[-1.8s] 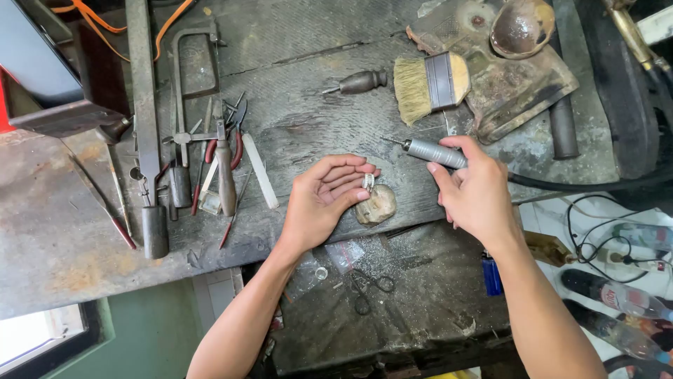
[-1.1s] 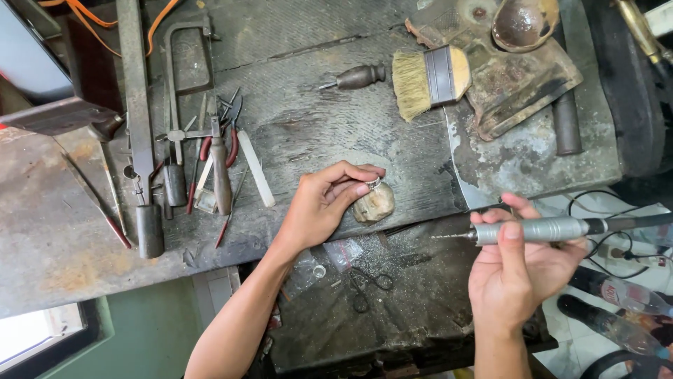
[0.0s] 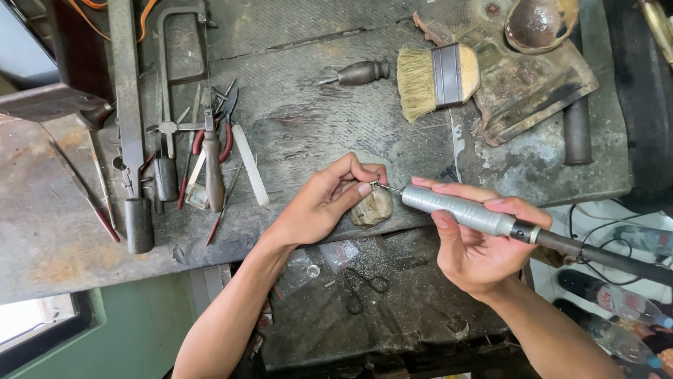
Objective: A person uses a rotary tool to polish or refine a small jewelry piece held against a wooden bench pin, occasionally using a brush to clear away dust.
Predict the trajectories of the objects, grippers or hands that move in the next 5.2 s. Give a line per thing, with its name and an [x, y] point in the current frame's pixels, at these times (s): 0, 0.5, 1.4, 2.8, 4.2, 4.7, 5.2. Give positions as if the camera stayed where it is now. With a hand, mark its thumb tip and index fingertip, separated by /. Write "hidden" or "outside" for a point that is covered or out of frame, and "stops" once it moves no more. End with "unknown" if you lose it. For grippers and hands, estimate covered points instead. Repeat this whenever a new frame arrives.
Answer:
silver rotary tool handpiece: [466, 213] [465, 212] [465, 211] [461, 212] [463, 213] [481, 211] [466, 211]
right hand: [438, 212]/[488, 213] [437, 212]/[488, 208] [436, 210]/[488, 209] [423, 208]/[473, 202] [421, 210]/[471, 201] [450, 213]/[492, 203] [434, 213]/[478, 203]

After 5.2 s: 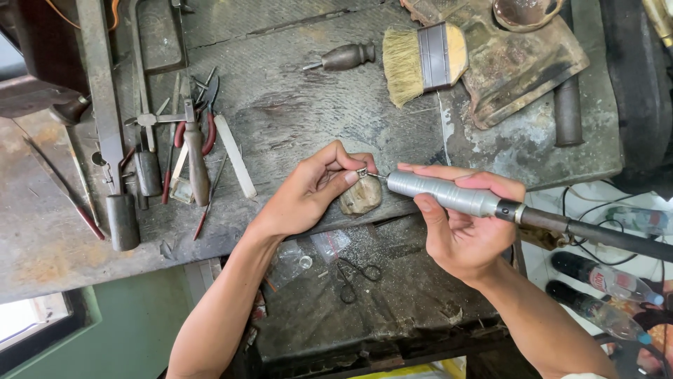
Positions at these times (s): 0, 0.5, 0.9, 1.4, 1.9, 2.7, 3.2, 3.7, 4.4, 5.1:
right hand: [420, 199]/[463, 187] [404, 198]/[439, 180] [404, 194]/[439, 175] [419, 200]/[458, 184] [405, 200]/[443, 186] [395, 199]/[433, 184] [396, 197]/[434, 182] [397, 197]/[436, 179] [407, 197]/[448, 179] [413, 198]/[458, 188]

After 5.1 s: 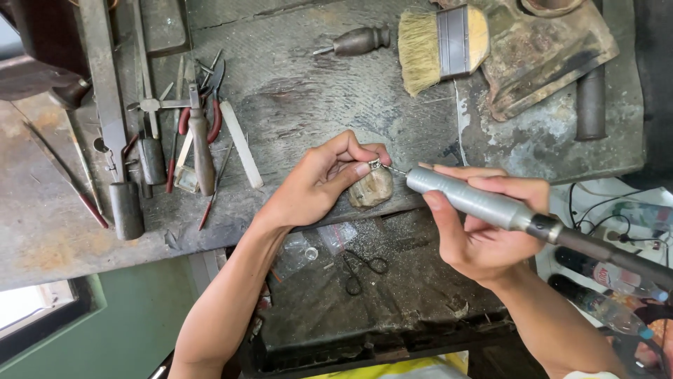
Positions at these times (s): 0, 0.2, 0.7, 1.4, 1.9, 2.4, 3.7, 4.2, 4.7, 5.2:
silver rotary tool handpiece: [478, 202] [474, 198] [465, 195] [527, 195] [526, 197] [520, 196] [520, 196] [521, 199] [476, 205] [467, 205]
small silver ring: [374, 164] [373, 165] [373, 165] [364, 146] [357, 146] [362, 150] [337, 151] [335, 151] [335, 151] hidden
white wax candle: [241, 144] [241, 144] [241, 144] [241, 144] [241, 144] [241, 144] [241, 144] [241, 144] [298, 157] [339, 175]
left hand: [366, 166]/[365, 169] [367, 165]/[365, 168] [366, 166]/[362, 170] [359, 153]/[362, 137] [347, 147]/[352, 135] [354, 155]/[360, 137] [332, 159]/[345, 134] [348, 243]/[341, 220] [309, 200]/[294, 162] [345, 222]/[333, 175]
right hand: [430, 193]/[480, 183] [429, 191]/[478, 179] [419, 188]/[467, 178] [480, 184]/[533, 176] [483, 188]/[534, 179] [480, 187]/[529, 178] [483, 188]/[535, 179] [483, 190]/[535, 183] [437, 209]/[481, 189] [433, 213]/[469, 188]

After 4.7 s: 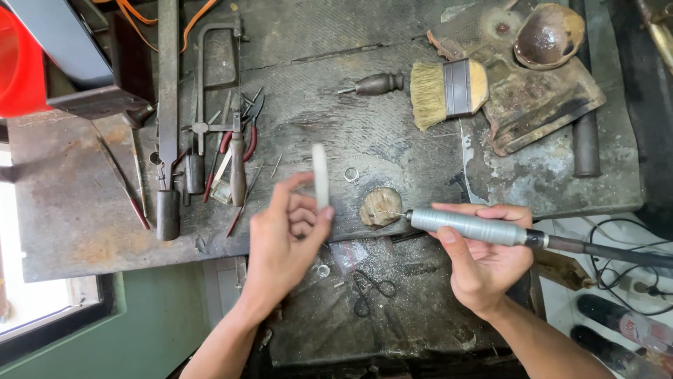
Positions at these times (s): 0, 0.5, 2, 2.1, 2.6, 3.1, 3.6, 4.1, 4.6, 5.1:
silver rotary tool handpiece: [475, 228] [467, 228] [474, 214] [473, 214] [474, 213] [472, 214] [471, 211] [468, 215] [480, 200] [469, 203]
small silver ring: [351, 175] hidden [385, 188] stops
white wax candle: [321, 179] [355, 196] [273, 151] stops
left hand: [327, 217]/[316, 183] [358, 238]/[349, 196] [380, 195]/[384, 183] [381, 194]/[384, 185] [381, 195]/[381, 191] [381, 195]/[380, 193] [382, 194]/[374, 197] [381, 193]/[375, 198] [379, 193]/[370, 197] [379, 192]/[362, 194]
right hand: [440, 230]/[480, 214] [436, 233]/[469, 214] [445, 215]/[485, 205] [445, 214]/[485, 206] [443, 215]/[484, 205] [444, 213]/[484, 206] [436, 210]/[476, 201] [430, 211]/[470, 203] [458, 196]/[500, 177] [441, 199]/[484, 193]

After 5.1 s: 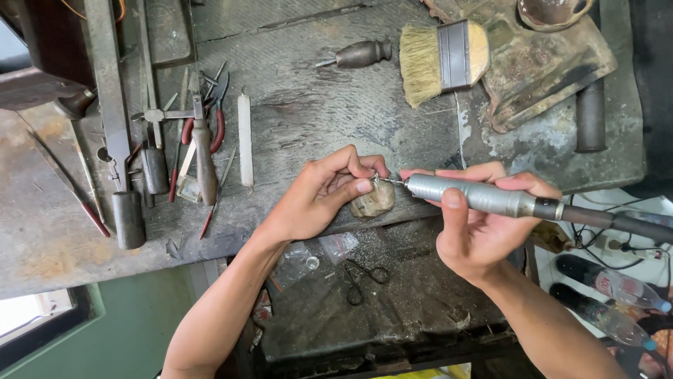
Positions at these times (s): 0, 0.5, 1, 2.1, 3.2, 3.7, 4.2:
silver rotary tool handpiece: [480, 197] [478, 199] [475, 205] [469, 209] [476, 212] [478, 207] [475, 207]
right hand: [446, 192]/[497, 184] [443, 191]/[496, 185] [434, 196]/[486, 191] [426, 202]/[476, 194] [436, 205]/[483, 201] [453, 209]/[488, 196] [447, 206]/[484, 195]

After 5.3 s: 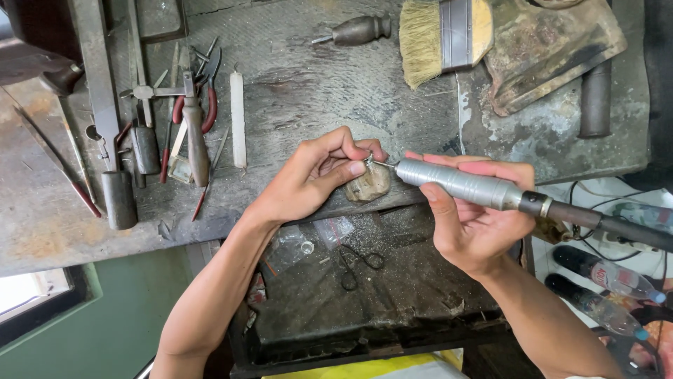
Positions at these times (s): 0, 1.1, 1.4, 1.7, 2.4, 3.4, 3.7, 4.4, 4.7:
silver rotary tool handpiece: [467, 187] [464, 190] [460, 194] [493, 194] [478, 180] [476, 178] [476, 178] [474, 177] [467, 187]
right hand: [426, 186]/[467, 168] [415, 186]/[454, 169] [412, 187]/[452, 171] [452, 191]/[510, 185] [451, 181]/[490, 173] [450, 178]/[490, 168] [449, 175]/[490, 166] [440, 180]/[469, 163] [427, 185]/[464, 168]

